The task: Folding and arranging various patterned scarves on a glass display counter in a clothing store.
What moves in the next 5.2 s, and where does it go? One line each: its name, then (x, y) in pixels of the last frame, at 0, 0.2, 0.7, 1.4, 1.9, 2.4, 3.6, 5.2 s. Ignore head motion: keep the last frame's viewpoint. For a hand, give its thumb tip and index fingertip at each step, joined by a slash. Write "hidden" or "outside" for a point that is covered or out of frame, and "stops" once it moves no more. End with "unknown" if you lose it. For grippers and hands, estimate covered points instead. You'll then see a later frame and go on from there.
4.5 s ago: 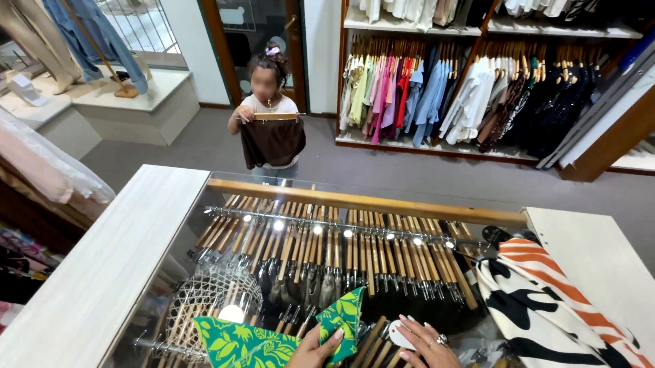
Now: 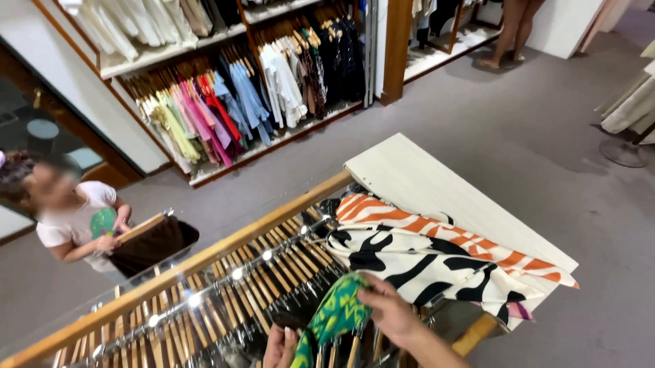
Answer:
green leaf-print scarf: (333, 317) (327, 304) (302, 346) (346, 325) (516, 247) (423, 264) outside hidden
cream scarf with bold black shapes: (420, 268) (420, 268) (420, 268) (420, 268) (420, 268) (420, 268) hidden outside
orange and white zebra-print scarf: (440, 233) (440, 233) (440, 233) (440, 233) (440, 233) (440, 233) outside hidden
left hand: (292, 329)/(296, 316) (295, 326)/(302, 319) (274, 307)/(286, 309) (353, 359)/(315, 315) outside/(286, 360) (345, 350)/(335, 344) outside outside
right hand: (358, 292)/(351, 276) (381, 263)/(368, 262) (364, 284)/(372, 258) (358, 250)/(357, 254) (483, 167)/(481, 168) (415, 190)/(410, 187) (315, 316)/(309, 291) (319, 353)/(322, 304)

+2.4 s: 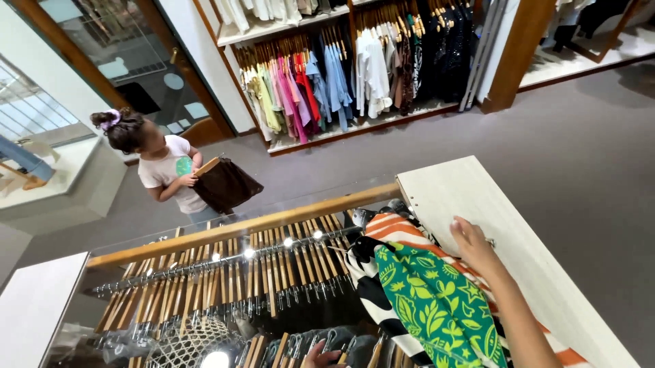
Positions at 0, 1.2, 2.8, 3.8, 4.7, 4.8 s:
green leaf-print scarf: (435, 305) outside hidden hidden (316, 349) (305, 334)
cream scarf with bold black shapes: (372, 291) hidden (169, 321) hidden hidden hidden
orange and white zebra-print scarf: (401, 231) (190, 347) hidden hidden hidden hidden
left hand: (330, 353)/(326, 343) outside (183, 326)/(188, 316) unknown
right hand: (451, 223)/(451, 218) (298, 314)/(306, 288) (297, 347)/(309, 305) unknown

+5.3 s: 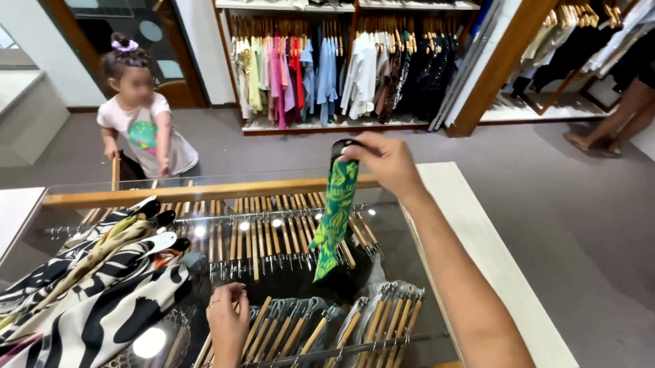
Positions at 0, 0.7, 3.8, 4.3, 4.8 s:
green leaf-print scarf: (336, 215) (342, 282) (326, 229) stops
cream scarf with bold black shapes: (118, 312) (118, 312) (387, 218) (390, 184) (362, 213)
left hand: (242, 294)/(242, 289) (243, 296)/(246, 292) (224, 294)/(223, 292) stops
right hand: (346, 152)/(344, 156) (372, 274)/(369, 278) (436, 170)/(435, 170) (447, 39)/(461, 45) (421, 204)/(418, 206)

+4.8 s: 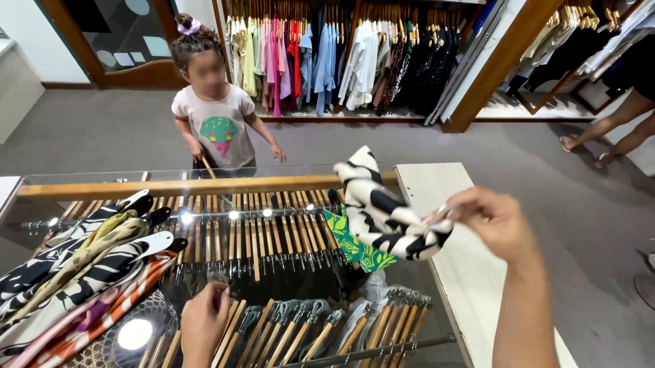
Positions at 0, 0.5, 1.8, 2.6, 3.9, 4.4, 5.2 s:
cream scarf with bold black shapes: (384, 215) (372, 236) (393, 246) stops
black and white leaf-print scarf: (77, 291) (77, 291) (26, 317) (135, 363) (334, 250) (302, 240) (302, 240)
left hand: (227, 292)/(228, 295) (227, 290)/(226, 292) (147, 261)/(138, 246) (242, 300)/(262, 304) (257, 296)/(258, 299) (254, 295)/(256, 296) (176, 254)/(177, 258)
right hand: (453, 210)/(450, 212) (391, 182)/(393, 174) (292, 249)/(293, 232) (266, 300)/(254, 285) (377, 228)/(377, 236) (359, 235)/(359, 226) (285, 294)/(282, 281)

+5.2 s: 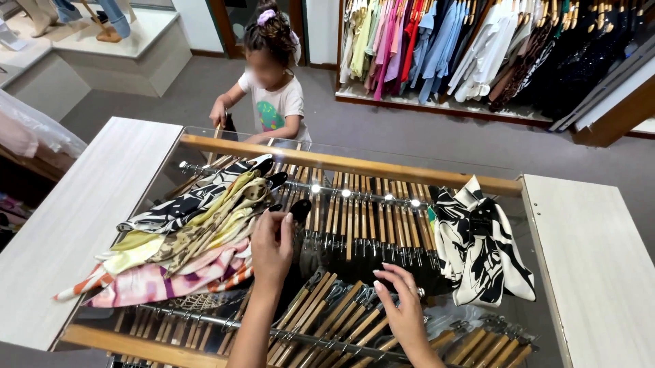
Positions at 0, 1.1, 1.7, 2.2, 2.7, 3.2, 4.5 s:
orange and white zebra-print scarf: (220, 281) (425, 136) (475, 273) (448, 250) (424, 254) stops
pink and purple scarf: (164, 280) (164, 280) (164, 280) (164, 280) (195, 305) (216, 304) (456, 277)
left hand: (291, 222)/(290, 225) (292, 266)/(291, 263) (290, 269)/(288, 266) (297, 276)/(280, 263) (280, 288)/(260, 271) (310, 266)/(323, 274) (266, 305)/(266, 301)
right hand: (378, 284)/(375, 270) (541, 17)/(543, 19) (548, 276)/(544, 290) (465, 197)/(470, 180) (327, 311)/(322, 305) (324, 277)/(316, 247) (483, 240)/(482, 242)

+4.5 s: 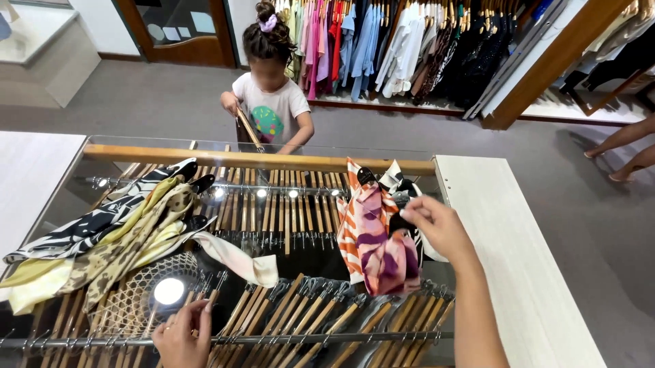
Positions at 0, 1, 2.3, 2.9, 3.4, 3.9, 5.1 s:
pink and purple scarf: (387, 250) hidden (379, 237) stops
cream scarf with yellow patch: (235, 258) (235, 258) (207, 292) (274, 220) (432, 156) (421, 235) (410, 230)
pale yellow and white scarf: (162, 241) (162, 241) (162, 241) (162, 241) (162, 241) (162, 241) (130, 278)
left hand: (209, 310)/(209, 307) (212, 318)/(213, 317) (199, 367)/(205, 360) (175, 324)/(174, 309) (218, 311)/(216, 302) (207, 314)/(202, 305) (196, 245)/(198, 241)
right hand: (405, 213)/(405, 216) (248, 284)/(239, 257) (226, 230)/(226, 229) (308, 172)/(316, 159) (503, 107)/(512, 103) (430, 207)/(425, 204) (301, 256)/(298, 251)

